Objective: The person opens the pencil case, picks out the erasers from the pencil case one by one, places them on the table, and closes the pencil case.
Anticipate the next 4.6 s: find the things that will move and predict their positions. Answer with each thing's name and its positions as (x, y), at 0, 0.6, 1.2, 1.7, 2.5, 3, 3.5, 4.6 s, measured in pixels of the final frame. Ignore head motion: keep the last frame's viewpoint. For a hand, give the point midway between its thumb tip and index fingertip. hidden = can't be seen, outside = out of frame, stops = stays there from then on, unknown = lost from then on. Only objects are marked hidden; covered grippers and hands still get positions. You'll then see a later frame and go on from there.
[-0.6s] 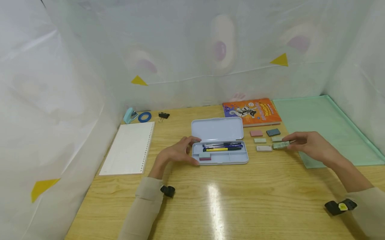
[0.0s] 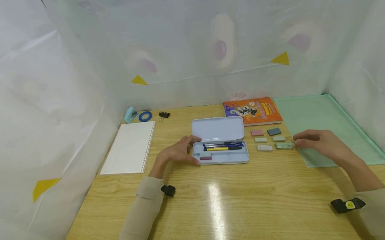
light blue eraser: (206, 155) (206, 155) (206, 155) (204, 157) (205, 159) (222, 148) (246, 143) (264, 153)
right hand: (296, 139) (247, 148) (210, 152) (206, 157) (209, 157) (226, 145) (251, 141) (270, 152)

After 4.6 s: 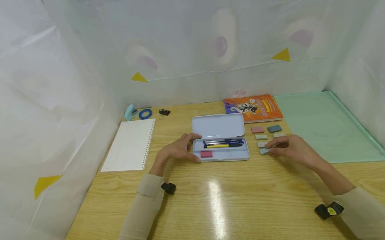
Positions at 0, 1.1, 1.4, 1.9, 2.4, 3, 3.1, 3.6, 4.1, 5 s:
dark pink eraser: (206, 154) (206, 154) (206, 154) (205, 155) (204, 156) (204, 156) (205, 154) (216, 148) (241, 143) (284, 148)
right hand: (270, 150) (245, 145) (220, 155) (210, 158) (208, 157) (207, 156) (208, 154) (218, 145) (243, 142) (289, 146)

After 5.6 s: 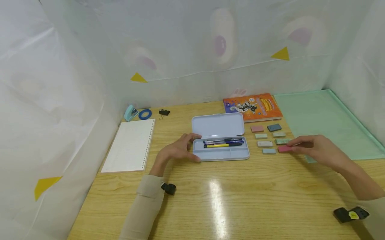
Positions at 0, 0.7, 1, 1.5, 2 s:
light blue pencil case: (220, 140) (220, 140) (220, 140) (220, 141) (219, 149)
right hand: (291, 147) (274, 133) (250, 118) (242, 113) (221, 145)

